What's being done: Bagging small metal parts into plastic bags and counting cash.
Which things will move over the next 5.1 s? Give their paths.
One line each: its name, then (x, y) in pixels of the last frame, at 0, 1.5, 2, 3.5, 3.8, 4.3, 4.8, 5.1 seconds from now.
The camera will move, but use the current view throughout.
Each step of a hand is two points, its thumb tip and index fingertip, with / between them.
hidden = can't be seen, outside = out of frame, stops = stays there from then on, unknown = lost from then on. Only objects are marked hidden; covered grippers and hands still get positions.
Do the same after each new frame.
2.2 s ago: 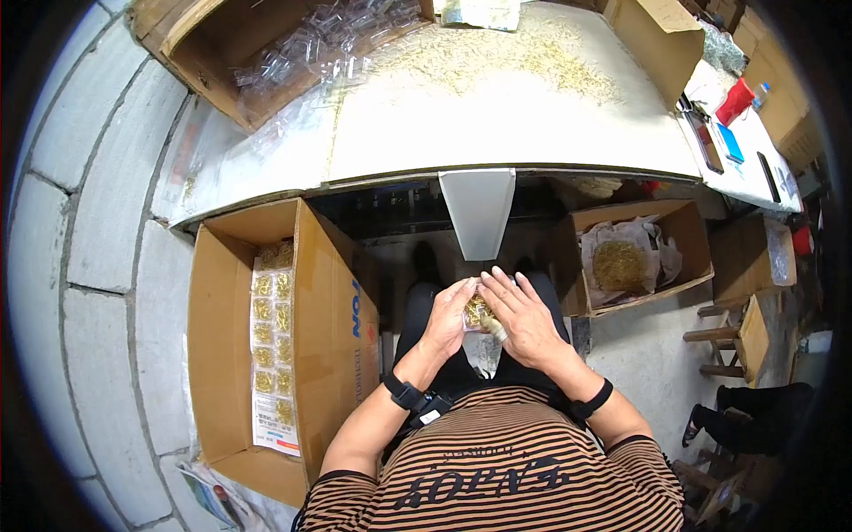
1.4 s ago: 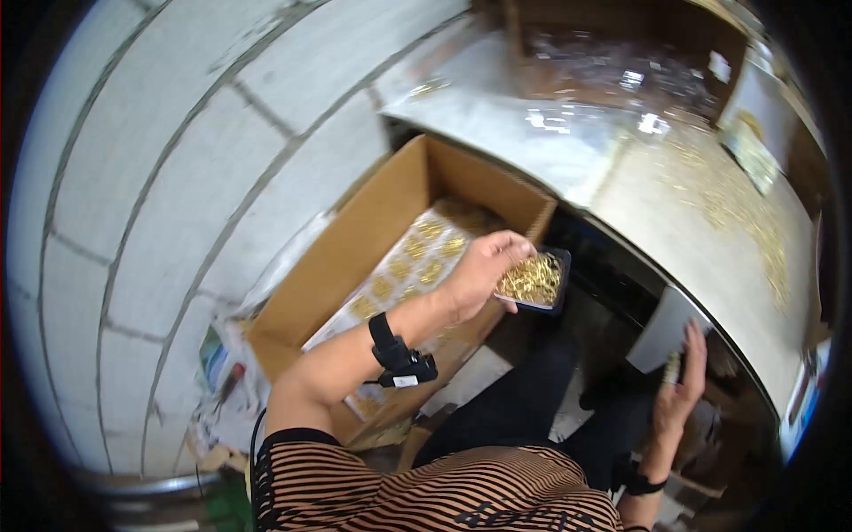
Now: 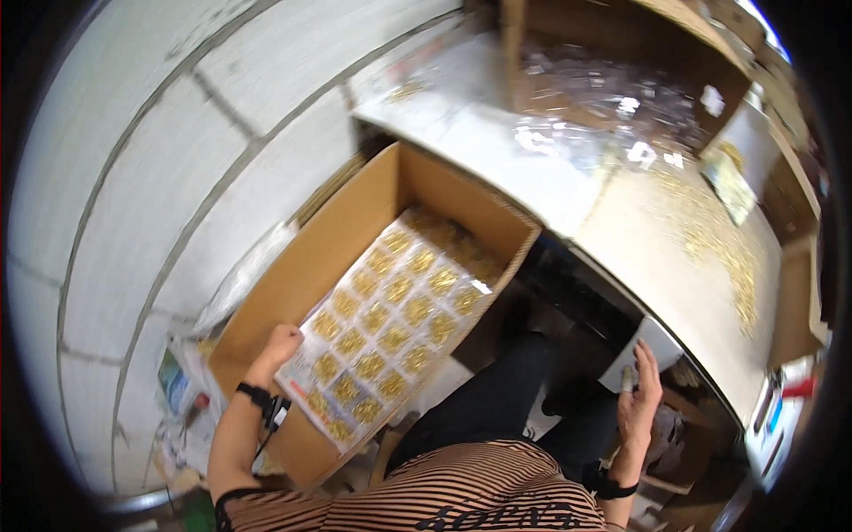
clear plastic box of gold pins: hidden (562, 337) (576, 393) (563, 391) (570, 397) (565, 399) (572, 400) (574, 402)
left hand: (302, 340)/(301, 341) (553, 324)/(559, 318) (584, 363)/(594, 374) (557, 360)/(570, 377) (567, 372)/(578, 379) (569, 371)/(578, 380) (571, 376)/(580, 379) (576, 386)/(583, 382)
right hand: (632, 370)/(638, 344) (673, 264)/(675, 247) (650, 306)/(663, 287) (554, 412)/(565, 393) (567, 413)/(580, 394) (564, 408)/(584, 387) (567, 412)/(584, 393) (570, 413)/(579, 400)

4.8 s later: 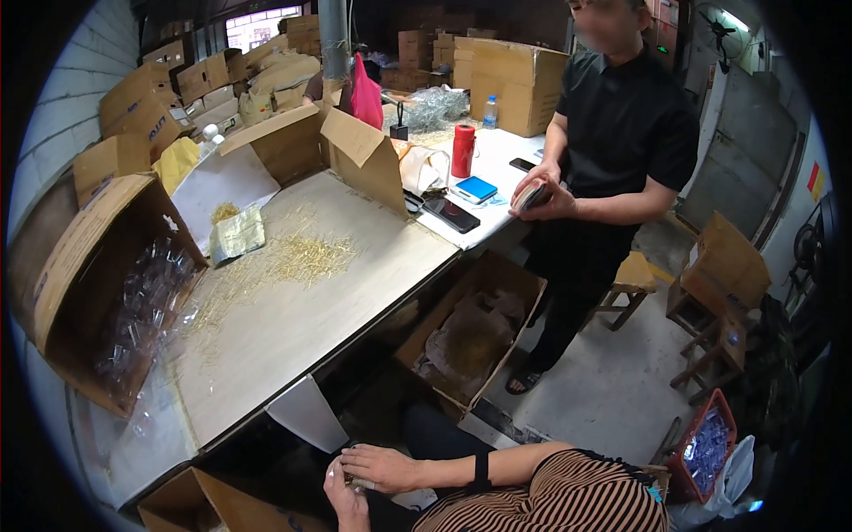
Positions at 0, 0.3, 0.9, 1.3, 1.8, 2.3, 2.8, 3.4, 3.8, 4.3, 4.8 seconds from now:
clear plastic box of gold pins: (355, 471) (356, 471) (351, 473) (349, 476) (345, 477) (346, 482) (348, 482) (350, 477) (350, 483) (354, 494) (352, 494)
left hand: (335, 465)/(343, 454) (343, 465)/(345, 455) (341, 471)/(341, 461) (332, 471)/(336, 464) (332, 475)/(333, 466) (335, 480)/(335, 472) (339, 480)/(341, 472) (344, 483)/(345, 474) (347, 491)/(346, 480) stops
right hand: (361, 480)/(344, 464) (362, 478)/(351, 468) (365, 489)/(349, 477) (362, 491)/(343, 475) (363, 494)/(341, 477) (361, 497)/(342, 482) (364, 496)/(345, 482) (358, 501)/(354, 491) (365, 503)/(354, 496) stops

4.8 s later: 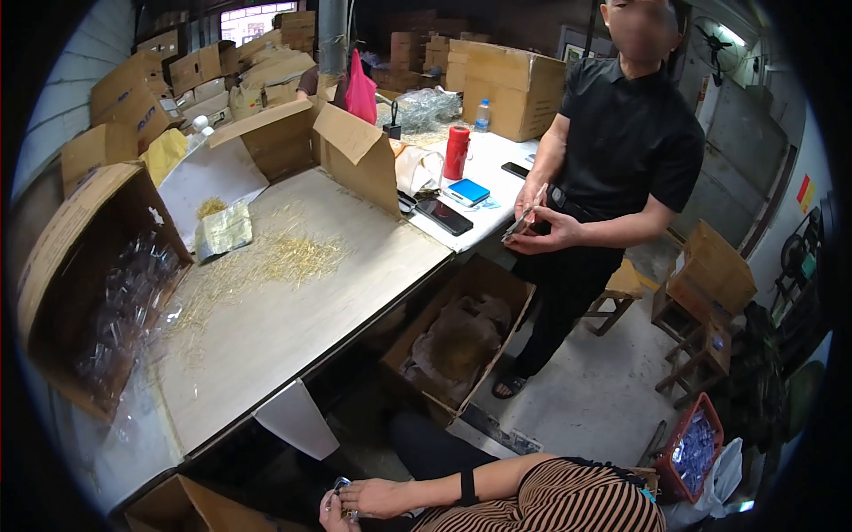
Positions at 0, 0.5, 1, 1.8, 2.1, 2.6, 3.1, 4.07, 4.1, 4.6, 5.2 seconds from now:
clear plastic box of gold pins: (343, 500) (341, 500) (328, 487) (299, 498) (291, 496) (346, 475) (352, 461) (347, 476) (346, 476) (322, 467) (305, 458)
left hand: (333, 499)/(337, 490) (328, 499)/(328, 494) (300, 482)/(319, 476) (269, 496)/(286, 488) (262, 494)/(275, 488) (320, 468)/(334, 464) (325, 454)/(339, 448) (326, 463)/(344, 460) (326, 464)/(344, 462) (308, 461)/(314, 453) (283, 453)/(294, 445)
right hand: (359, 512)/(346, 504) (327, 357)/(308, 339) (295, 324)/(286, 298) (341, 328)/(341, 307) (323, 307)/(333, 277) (275, 351)/(269, 325) (299, 394)/(279, 377) (371, 461)/(345, 448) (368, 465)/(342, 450) (338, 475)/(307, 440) (323, 438)/(315, 426)

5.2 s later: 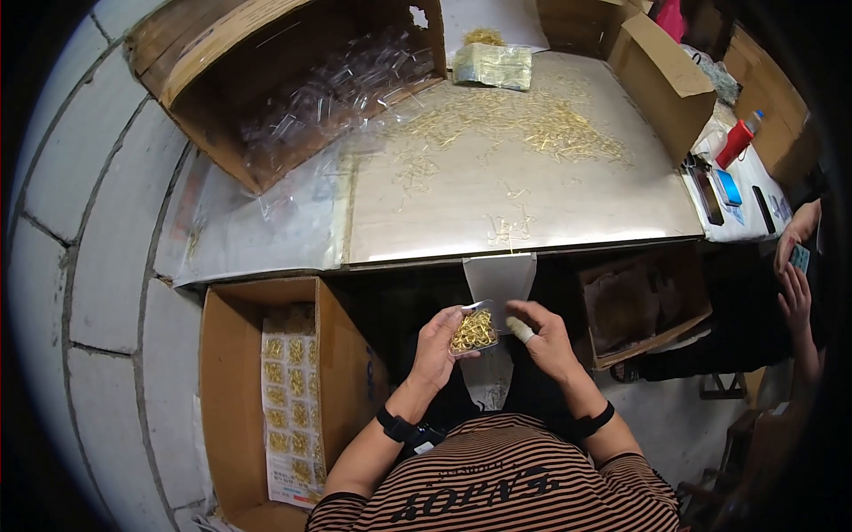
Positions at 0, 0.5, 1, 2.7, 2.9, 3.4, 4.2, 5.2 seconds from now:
clear plastic box of gold pins: (473, 330) (476, 331) (464, 330) (276, 465) (298, 480) (297, 490) hidden hidden
left hand: (456, 313)/(470, 310) (467, 319)/(472, 314) (444, 311)/(459, 308) (261, 458)/(265, 457) (283, 478)/(288, 476) (283, 484)/(286, 479) (273, 289)/(275, 285) (346, 226)/(350, 221)
right hand: (510, 323)/(508, 306) (500, 334)/(501, 326) (460, 365)/(459, 322) (499, 338)/(480, 319) (487, 349)/(473, 333) (482, 366)/(470, 351) (535, 271)/(519, 243) (651, 247)/(642, 197)

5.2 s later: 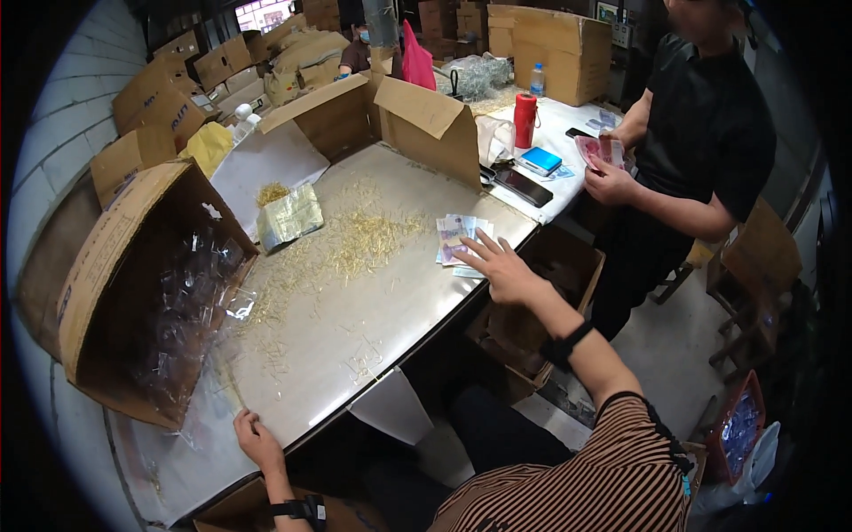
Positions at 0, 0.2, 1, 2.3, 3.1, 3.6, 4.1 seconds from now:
stack of blue and purple banknotes: (462, 243) (458, 242) (466, 246) (324, 357) (448, 254) hidden hidden
pink 100-yuan banknotes: hidden hidden hidden (436, 242) (486, 222) (440, 233) (453, 230)
left hand: (254, 424)/(255, 419) (252, 425)/(253, 421) (251, 422)/(251, 419) (310, 360)/(306, 346) (438, 252)/(435, 241) (375, 296)/(379, 287) (208, 461)/(205, 459)
right hand: (495, 277)/(458, 248) (492, 279)/(449, 255) (485, 272)/(466, 265) (434, 286)/(441, 259) (495, 242)/(494, 236) (470, 266)/(464, 258) (482, 255)/(479, 235)

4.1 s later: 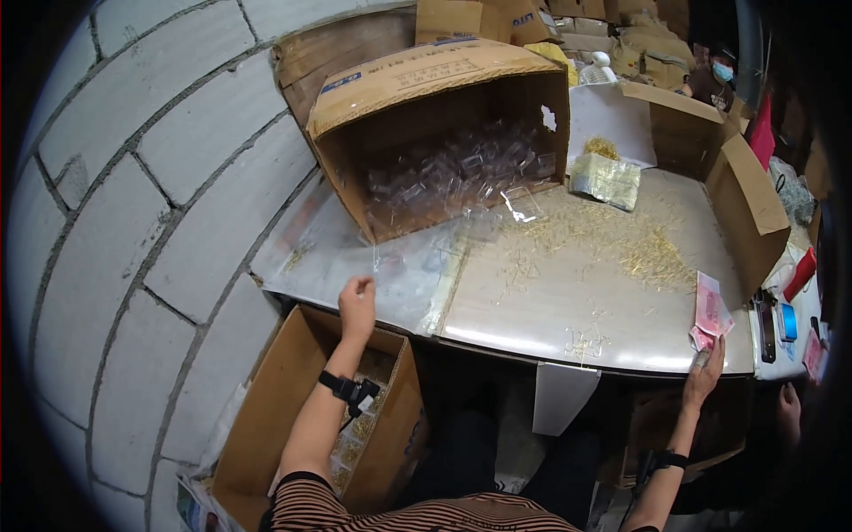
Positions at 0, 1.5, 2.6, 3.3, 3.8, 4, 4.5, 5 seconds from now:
empty clear plastic box: (387, 263) hidden hidden (462, 280) (454, 276) (458, 278) (465, 281) (459, 285)
left hand: (374, 284)/(371, 281) (466, 282)/(466, 280) (443, 272)/(443, 264) (438, 270)/(437, 260) (435, 275)/(435, 262) (436, 276)/(436, 261) (452, 282)/(444, 267) (445, 288)/(444, 270)
right hand: (707, 352)/(718, 335) (592, 312)/(598, 291) (603, 310)/(609, 287) (618, 313)/(624, 288) (615, 312)/(621, 288) (616, 311)/(620, 288) (627, 313)/(636, 285) (601, 291)/(612, 266)

